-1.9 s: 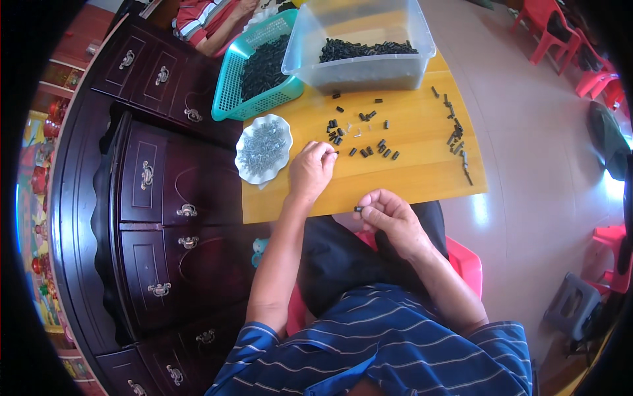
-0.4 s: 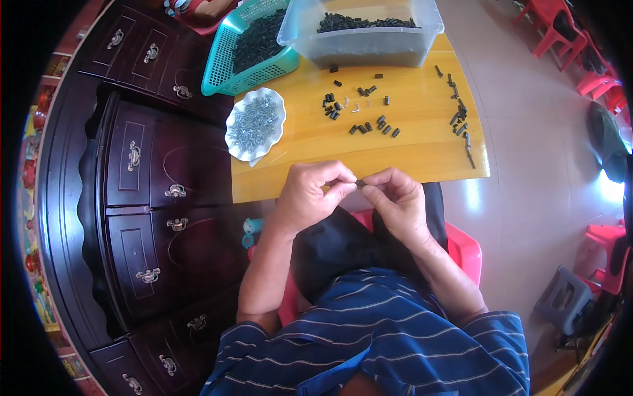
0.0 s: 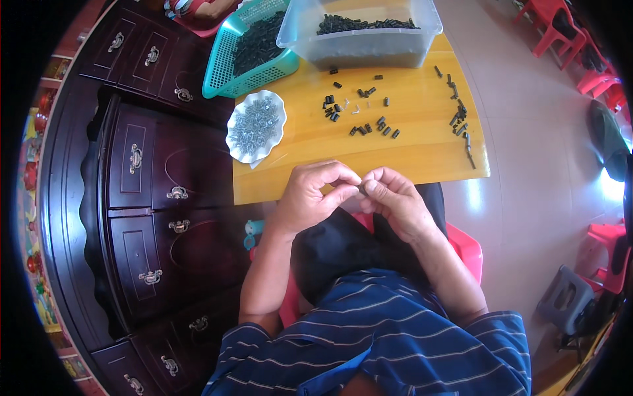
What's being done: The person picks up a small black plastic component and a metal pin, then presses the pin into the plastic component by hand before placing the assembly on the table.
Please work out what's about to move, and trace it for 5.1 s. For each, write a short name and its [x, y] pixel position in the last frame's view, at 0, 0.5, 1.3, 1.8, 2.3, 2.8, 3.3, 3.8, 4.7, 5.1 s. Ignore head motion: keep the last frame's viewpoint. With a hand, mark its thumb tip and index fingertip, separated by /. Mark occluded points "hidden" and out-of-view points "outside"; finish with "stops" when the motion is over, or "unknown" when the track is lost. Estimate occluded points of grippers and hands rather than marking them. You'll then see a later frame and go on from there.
small black plastic piece: [363, 187] [368, 178] [363, 175] [345, 162] hidden hidden hidden hidden hidden hidden
small black plastic piece: [359, 186] [366, 172] [361, 172] [347, 159] hidden hidden hidden hidden hidden hidden
small black plastic piece: [353, 131] [353, 131] [353, 131] [353, 131] [353, 131] [353, 131] [360, 153] [363, 161] [370, 176] [369, 180]
left hand: [352, 186]/[354, 178] [369, 184]/[368, 154] [368, 175]/[365, 158] [343, 167]/[348, 150] [291, 104]/[287, 87] [355, 137]/[352, 125] [354, 151]/[352, 146] [355, 139]/[353, 129] [347, 116]/[344, 115] [344, 149]/[344, 150]
right hand: [371, 177]/[365, 180] [377, 170]/[373, 172] [382, 167]/[373, 169] [388, 166]/[379, 168] [382, 169]/[375, 170] [379, 172]/[372, 173] [380, 169]/[374, 167] [383, 166]/[379, 168] [378, 171]/[375, 168] [378, 174]/[375, 172]

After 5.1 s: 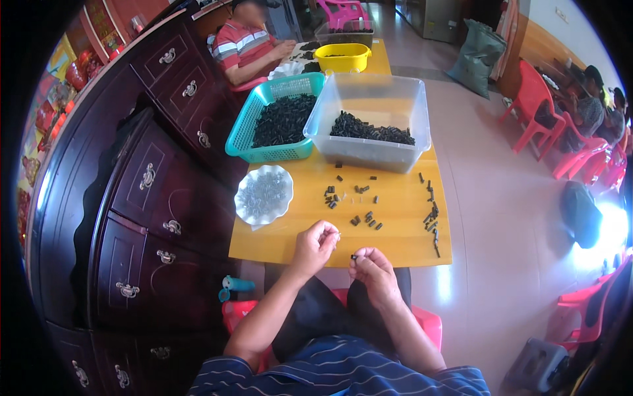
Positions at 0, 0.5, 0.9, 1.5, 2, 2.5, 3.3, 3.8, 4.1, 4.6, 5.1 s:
small metal pin: [338, 236] [345, 244] [349, 252] hidden hidden hidden hidden hidden hidden hidden hidden
small black plastic piece: [332, 205] [332, 205] [332, 205] [332, 205] [334, 203] hidden hidden [347, 257] stops
left hand: [336, 231]/[335, 231] [340, 243]/[341, 240] [345, 248]/[345, 242] [342, 249]/[345, 238] [334, 207]/[332, 202] [334, 210]/[331, 210] [332, 244]/[331, 242] [342, 256]/[341, 254] stops

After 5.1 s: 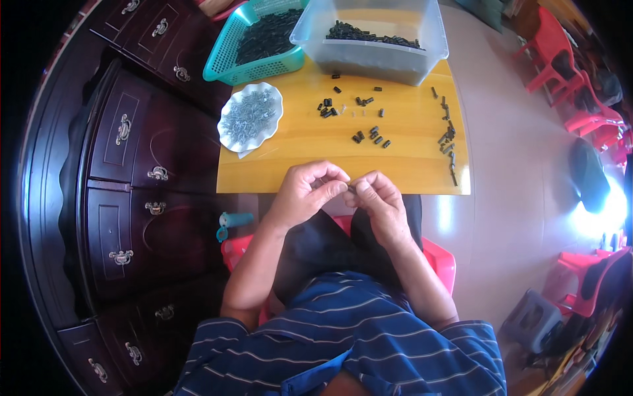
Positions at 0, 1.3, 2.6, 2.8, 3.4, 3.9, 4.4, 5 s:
small black plastic piece: [353, 190] [351, 181] [333, 166] hidden hidden hidden hidden hidden
small black plastic piece: [350, 188] [353, 176] [333, 162] hidden hidden hidden hidden hidden
small black plastic piece: [325, 114] [325, 114] [325, 114] [325, 114] [325, 114] [326, 121] [340, 144] [361, 179]
left hand: [343, 181]/[344, 179] [357, 185]/[356, 165] [336, 170]/[340, 153] [303, 150]/[311, 140] [321, 118]/[322, 106] [327, 124]/[325, 120] [354, 173]/[355, 168] [347, 123]/[349, 112]
right hand: [360, 182]/[356, 183] [367, 175]/[348, 178] [356, 182]/[342, 183] [345, 192]/[337, 188] [340, 200]/[333, 195] [339, 200]/[332, 194] [369, 172]/[361, 172] [365, 177]/[357, 173]

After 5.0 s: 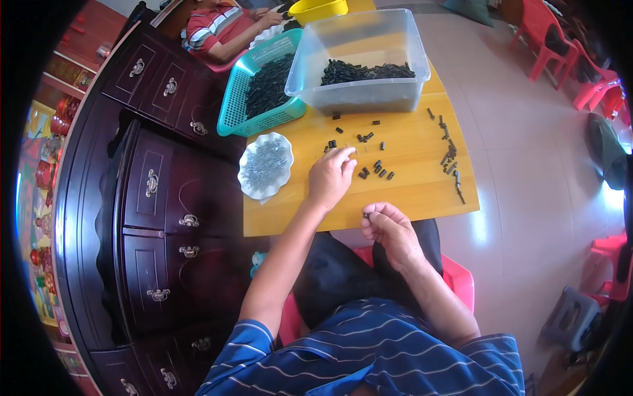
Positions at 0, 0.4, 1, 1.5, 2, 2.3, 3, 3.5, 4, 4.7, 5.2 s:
small metal pin: hidden hidden [344, 197] [360, 212] hidden hidden hidden hidden hidden hidden hidden
small black plastic piece: [360, 138] [360, 138] [360, 138] [360, 138] [360, 138] [360, 138] [356, 141] [353, 144] [360, 204] [364, 210] [366, 209]
left hand: [353, 160]/[353, 149] [359, 152]/[357, 148] [342, 184]/[343, 184] [357, 211]/[360, 204] [356, 219]/[365, 207] [351, 156]/[350, 145] [363, 137]/[363, 134] [349, 144]/[354, 145] [354, 200]/[359, 199] [360, 204]/[362, 201] [360, 205]/[362, 202]

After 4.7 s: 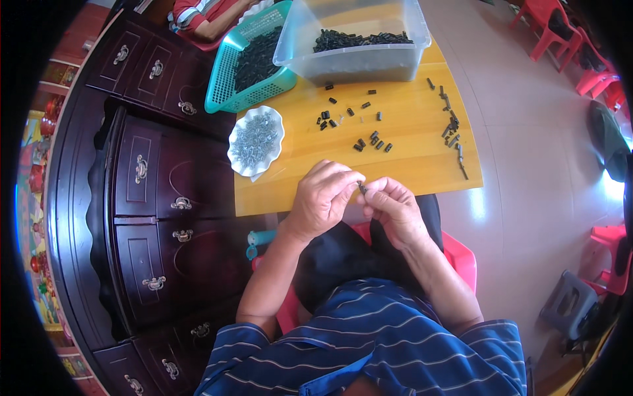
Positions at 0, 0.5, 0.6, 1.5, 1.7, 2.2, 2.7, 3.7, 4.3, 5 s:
left hand: [356, 178]/[358, 175] [355, 179]/[357, 176] [354, 182]/[355, 178] [352, 185]/[358, 177] [355, 183]/[363, 168] [365, 188]/[372, 163] [369, 192]/[374, 167] [367, 191]/[369, 175] [356, 196]/[361, 184] [251, 107]/[249, 94]

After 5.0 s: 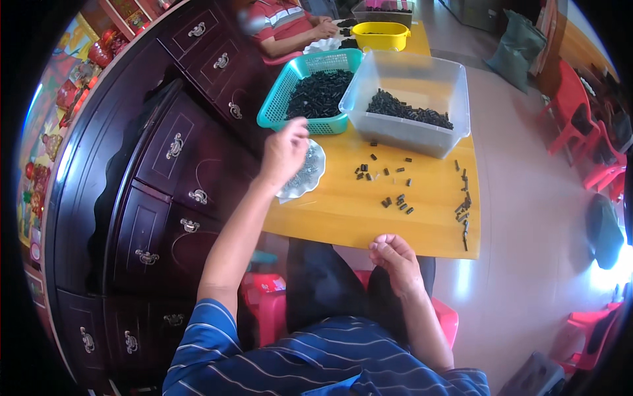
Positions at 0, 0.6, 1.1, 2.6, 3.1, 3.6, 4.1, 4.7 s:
left hand: [307, 137]/[309, 125] [365, 179]/[369, 169] [368, 181]/[371, 175] [362, 202]/[356, 198] [361, 207]/[358, 202] [391, 235]/[387, 230] [391, 243]/[389, 239] [390, 240]/[392, 238]
right hand: [381, 241]/[377, 239] [380, 241]/[375, 240] [379, 241]/[375, 241] [378, 241]/[373, 241] [378, 240]/[373, 240] [393, 234]/[381, 230] [397, 239]/[384, 232] [397, 239]/[384, 230]

